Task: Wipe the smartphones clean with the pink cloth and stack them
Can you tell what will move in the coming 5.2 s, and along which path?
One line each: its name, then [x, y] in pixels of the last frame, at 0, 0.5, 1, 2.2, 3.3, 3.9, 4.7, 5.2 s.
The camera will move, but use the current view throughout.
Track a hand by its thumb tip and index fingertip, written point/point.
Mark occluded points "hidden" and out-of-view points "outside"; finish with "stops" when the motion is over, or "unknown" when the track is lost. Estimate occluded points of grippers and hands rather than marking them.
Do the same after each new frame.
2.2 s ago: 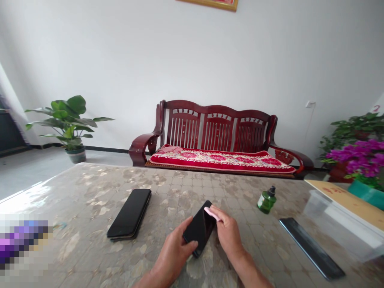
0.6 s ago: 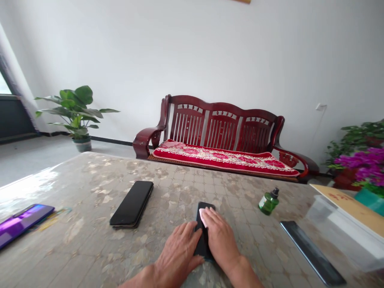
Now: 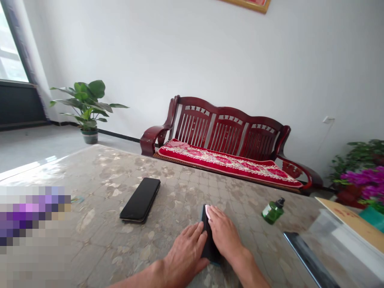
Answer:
small pink cloth: [208, 211] [208, 208] [205, 210] [206, 209] [206, 214] [211, 219] [212, 230] [211, 232]
left hand: [208, 264]/[208, 236] [209, 264]/[209, 236] [208, 264]/[209, 236] [209, 260]/[209, 237] [201, 247]/[204, 242] [203, 253]/[203, 236] [204, 248]/[206, 226] [204, 250]/[205, 228]
right hand: [212, 222]/[206, 208] [213, 216]/[207, 204] [212, 220]/[204, 207] [212, 219]/[206, 206] [211, 225]/[204, 211] [219, 232]/[208, 215] [216, 241]/[207, 239] [215, 228]/[207, 225]

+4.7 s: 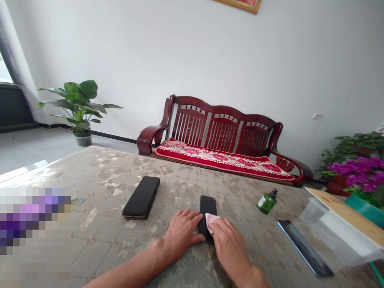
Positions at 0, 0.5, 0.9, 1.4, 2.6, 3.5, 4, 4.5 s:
small pink cloth: [211, 221] [210, 223] [209, 225] [209, 230] [210, 235] [211, 218] [210, 217] [208, 230]
left hand: [204, 238]/[205, 218] [204, 240]/[205, 220] [204, 239]/[205, 218] [204, 246]/[205, 219] [205, 248]/[205, 220] [204, 243]/[204, 220] [203, 243]/[204, 221] [205, 240]/[204, 234]
right hand: [215, 231]/[207, 229] [214, 219]/[206, 217] [211, 227]/[204, 226] [213, 231]/[206, 230] [215, 236]/[209, 242] [216, 219]/[211, 225] [215, 216]/[209, 222] [212, 229]/[207, 236]

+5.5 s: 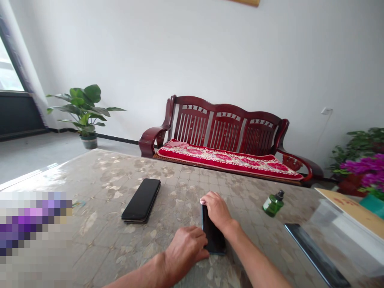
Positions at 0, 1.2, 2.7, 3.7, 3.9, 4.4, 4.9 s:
small pink cloth: [203, 202] [210, 203] [202, 209] [210, 204] [210, 202] [210, 202] [207, 214]
left hand: [210, 256]/[203, 251] [205, 251]/[203, 249] [205, 247]/[202, 248] stops
right hand: [206, 202]/[201, 207] [213, 204]/[207, 209] [203, 210]/[201, 212] [214, 205]/[208, 209] [214, 203]/[208, 207] [214, 203]/[208, 208] [212, 212]/[206, 218]

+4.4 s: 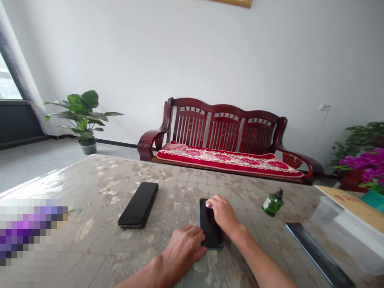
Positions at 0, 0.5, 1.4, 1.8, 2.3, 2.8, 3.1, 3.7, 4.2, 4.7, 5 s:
blue gradient smartphone: [210, 223] [208, 224] [208, 223] [209, 222] [209, 222] [208, 220] [208, 216] [206, 219] stops
small pink cloth: [208, 204] [205, 216] [208, 213] [217, 218] [217, 215] [217, 216] [220, 213] [219, 213] [203, 223] [209, 218] [213, 215]
left hand: [203, 249]/[201, 249] [201, 249]/[200, 248] [202, 247]/[201, 247] [202, 248]/[202, 243] [206, 253]/[205, 236] [205, 244]/[211, 228] [200, 240]/[211, 224] [198, 228]/[199, 229] [198, 228]/[198, 231] [198, 225]/[199, 229] [197, 225]/[198, 229]
right hand: [212, 204]/[206, 210] [210, 214]/[205, 220] [212, 213]/[206, 219] [222, 220]/[214, 222] [221, 220]/[216, 219] [220, 216]/[216, 216] [221, 214]/[217, 212] [222, 213]/[217, 210] [208, 225]/[199, 220] [214, 220]/[205, 214] [218, 218]/[209, 211]

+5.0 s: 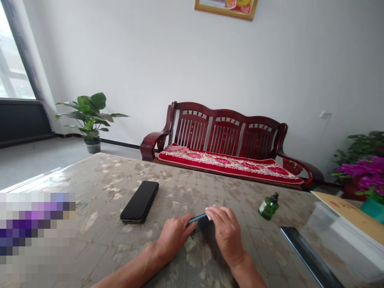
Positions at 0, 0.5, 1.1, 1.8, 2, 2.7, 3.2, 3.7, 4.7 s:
blue gradient smartphone: [203, 220] [205, 218] [205, 218] [203, 219] [205, 219] [209, 218] [216, 212] [212, 215] [209, 215]
small pink cloth: [209, 214] [197, 219] [201, 217] [217, 210] [224, 206] [229, 213] [227, 203] [222, 209] [222, 206]
left hand: [194, 223]/[194, 227] [193, 222]/[193, 227] [194, 222]/[194, 225] [192, 220]/[193, 222] [192, 220]/[192, 222] [199, 220]/[201, 221] [215, 211]/[215, 213] [209, 215]/[211, 216] [205, 214]/[208, 214]
right hand: [214, 216]/[205, 209] [203, 222]/[194, 215] [207, 219]/[199, 213] [221, 212]/[213, 208] [230, 209]/[222, 205] [228, 209]/[223, 209] [234, 209]/[226, 201] [230, 214]/[222, 204] [228, 214]/[222, 202]

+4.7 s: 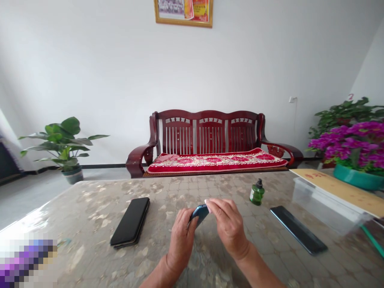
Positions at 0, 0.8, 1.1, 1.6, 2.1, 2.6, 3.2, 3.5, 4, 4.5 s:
blue gradient smartphone: [199, 216] [200, 216] [202, 215] [199, 217] [198, 218] [198, 217] [199, 215] [198, 216] [197, 221] [192, 206]
small pink cloth: [208, 204] [213, 207] [215, 205] [202, 212] [208, 209] [213, 206] [218, 203] [220, 207] [215, 208] [214, 212]
left hand: [196, 216]/[199, 215] [194, 214]/[195, 213] [197, 214]/[198, 208] [199, 217]/[200, 216] [192, 216]/[192, 217] [192, 219]/[192, 219] [191, 217]/[188, 222] [190, 215]/[185, 225] [189, 216]/[186, 213] [187, 206]/[184, 202]
right hand: [215, 210]/[206, 200] [208, 208]/[207, 204] [210, 208]/[209, 204] [208, 214]/[199, 208] [213, 211]/[204, 204] [217, 208]/[209, 203] [218, 203]/[214, 206] [219, 203]/[215, 207] [218, 208]/[213, 205] [217, 212]/[213, 203]

